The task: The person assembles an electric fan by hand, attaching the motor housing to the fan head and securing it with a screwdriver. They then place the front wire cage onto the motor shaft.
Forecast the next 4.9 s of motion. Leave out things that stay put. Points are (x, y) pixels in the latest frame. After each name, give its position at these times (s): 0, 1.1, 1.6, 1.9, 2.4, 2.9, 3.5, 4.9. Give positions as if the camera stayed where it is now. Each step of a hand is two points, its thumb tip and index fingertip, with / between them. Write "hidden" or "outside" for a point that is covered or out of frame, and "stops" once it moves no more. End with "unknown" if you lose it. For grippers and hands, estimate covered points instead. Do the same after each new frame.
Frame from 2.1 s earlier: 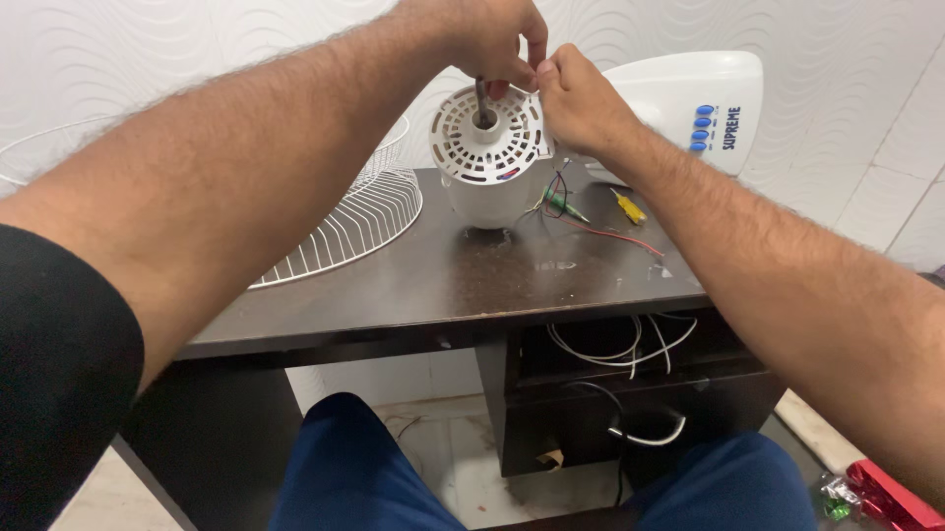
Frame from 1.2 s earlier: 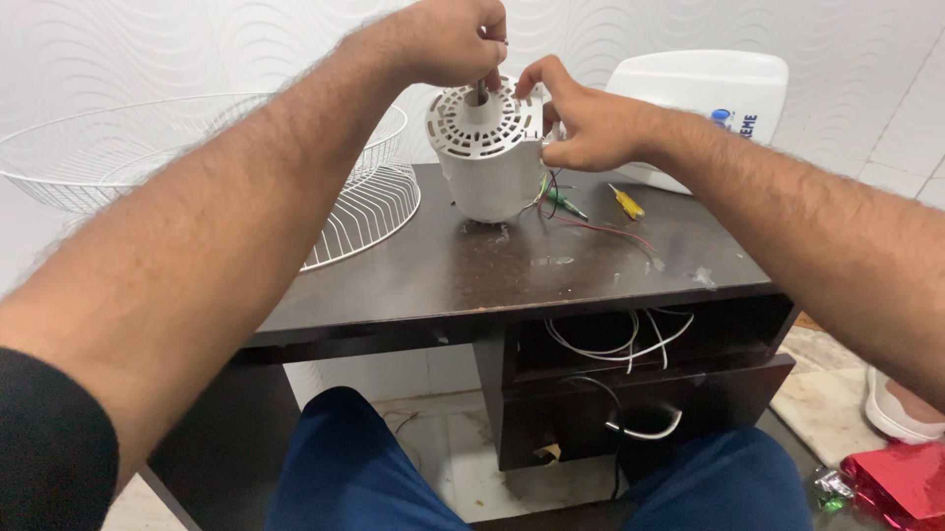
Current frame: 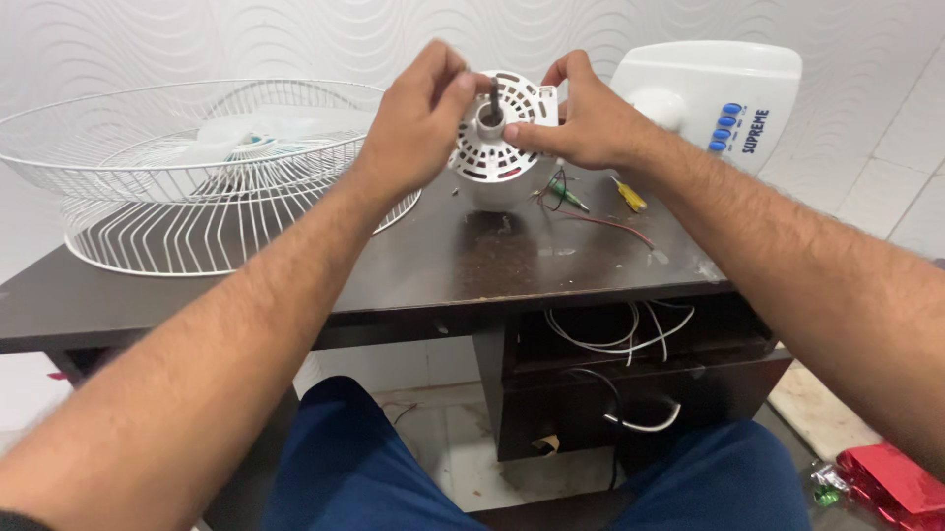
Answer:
small metal screw: hidden hidden hidden (449, 209) (454, 176) (460, 138) (466, 122) hidden
left hand: (469, 73)/(470, 85) (454, 166)/(448, 163) (453, 210)/(444, 215) (443, 217)/(434, 214) (456, 165)/(449, 189) (464, 144)/(454, 131) (468, 123)/(462, 116) (475, 151)/(473, 141)

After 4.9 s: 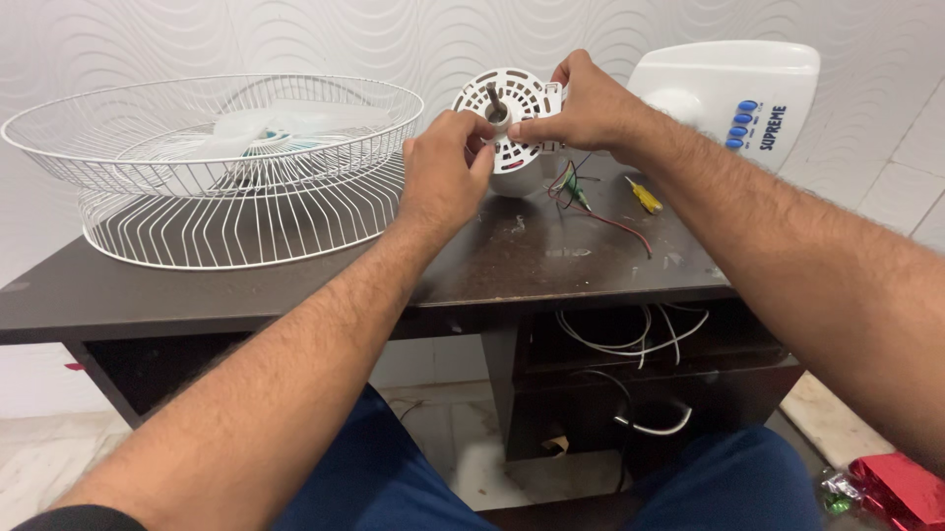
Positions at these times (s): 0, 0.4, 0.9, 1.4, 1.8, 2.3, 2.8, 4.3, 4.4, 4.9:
left hand: (491, 151)/(489, 141) (493, 148)/(486, 147) (501, 160)/(496, 157) (499, 149)/(492, 149) (502, 144)/(493, 148) (502, 161)/(490, 150) (498, 157)/(487, 157) (504, 144)/(493, 147) stops

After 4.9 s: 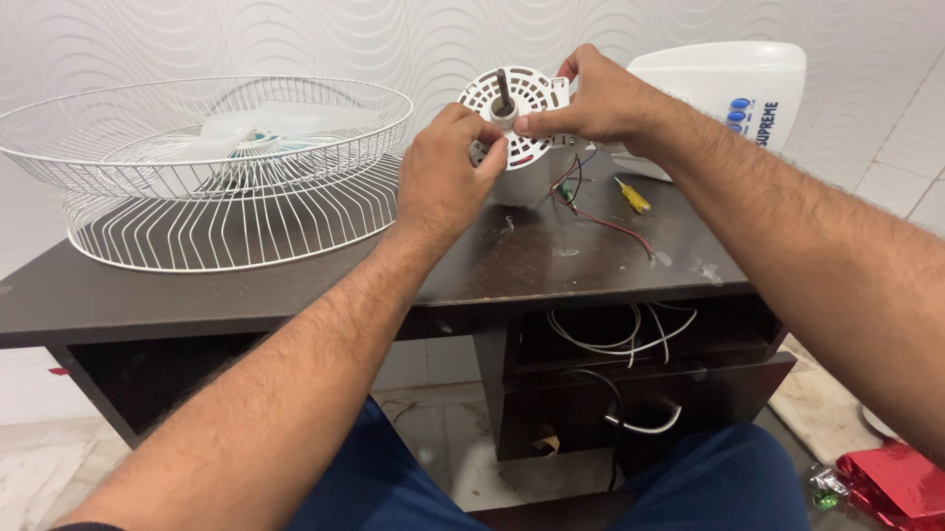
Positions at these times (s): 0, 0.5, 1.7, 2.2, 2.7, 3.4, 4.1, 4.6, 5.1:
left hand: (504, 144)/(493, 145) (505, 142)/(499, 132) (503, 150)/(494, 146) (505, 154)/(492, 148) (511, 154)/(496, 139) (501, 153)/(479, 143) (499, 154)/(481, 143) (497, 145)/(490, 139) (637, 239)/(631, 215)

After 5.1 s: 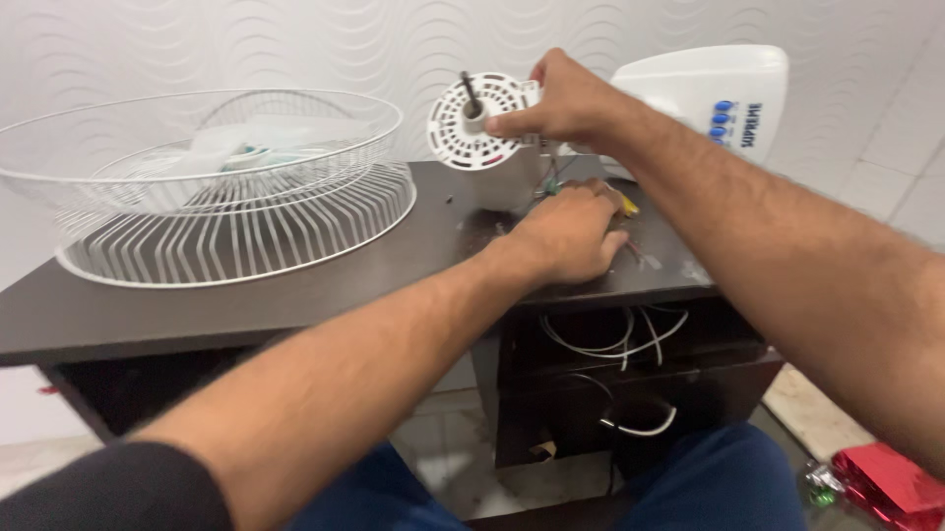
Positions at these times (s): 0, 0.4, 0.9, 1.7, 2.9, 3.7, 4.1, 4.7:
yellow screwdriver: (626, 202) (605, 219) (574, 243) (428, 150) (433, 156) (410, 165) (418, 159) (424, 160)
left hand: (622, 239)/(615, 216) (658, 199)/(641, 179) (552, 238)/(557, 215) (426, 142)/(423, 142) (441, 163)/(413, 146) (414, 176)/(390, 171) (431, 170)/(405, 170) (432, 172)/(409, 171)
right hand: (493, 131)/(541, 79) (493, 130)/(540, 75) (488, 134)/(534, 80) (490, 143)/(535, 89) (484, 153)/(533, 98) stops

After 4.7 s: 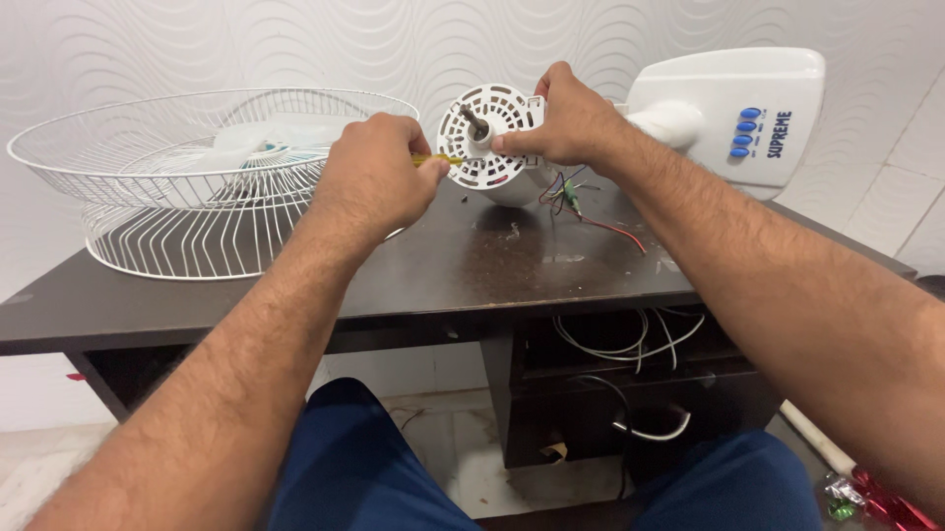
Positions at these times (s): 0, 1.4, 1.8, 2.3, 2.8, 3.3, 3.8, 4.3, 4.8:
white fan body with motor housing: (493, 143) (489, 143) (489, 142) (492, 141) (488, 142) (507, 154) (523, 182) (532, 185) (534, 185)
yellow screwdriver: (434, 159) (452, 162) (453, 166) (449, 176) (445, 186) (450, 142) (457, 140) (464, 164) (463, 164)
left hand: (443, 171)/(420, 170) (451, 160)/(415, 169) (449, 178)/(430, 150) (455, 171)/(417, 188) (446, 205)/(428, 193) (457, 140)/(440, 183) (464, 129)/(463, 165) (471, 128)/(476, 147) (466, 124)/(479, 142)
right hand: (497, 150)/(545, 96) (492, 154)/(542, 99) (494, 156)/(543, 97) (497, 156)/(545, 98) (494, 155)/(543, 98) (520, 169)/(557, 119) (527, 212)/(556, 131) (538, 218)/(575, 142) (556, 153)/(596, 109)

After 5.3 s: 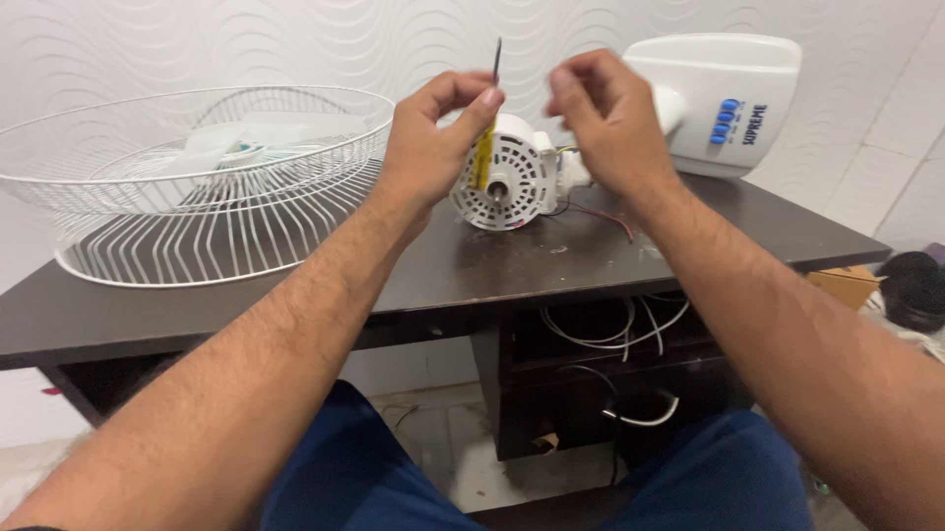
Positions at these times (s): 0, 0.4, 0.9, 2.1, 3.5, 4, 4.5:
white fan body with motor housing: (506, 177) (506, 177) (512, 179) (556, 200) (561, 202) stops
yellow screwdriver: (486, 130) (549, 151) (562, 247) (617, 260) (610, 250) (629, 254) (618, 254)
left hand: (496, 96)/(499, 107) (536, 114)/(538, 118) (527, 156)/(509, 124) (612, 163)/(578, 156) (618, 158)/(578, 151) stops
right hand: (553, 77)/(552, 76) (553, 162)/(547, 152) (561, 252)/(562, 237) (622, 265)/(622, 253) (621, 252)/(624, 248) (639, 259)/(640, 251) (627, 256)/(646, 257)

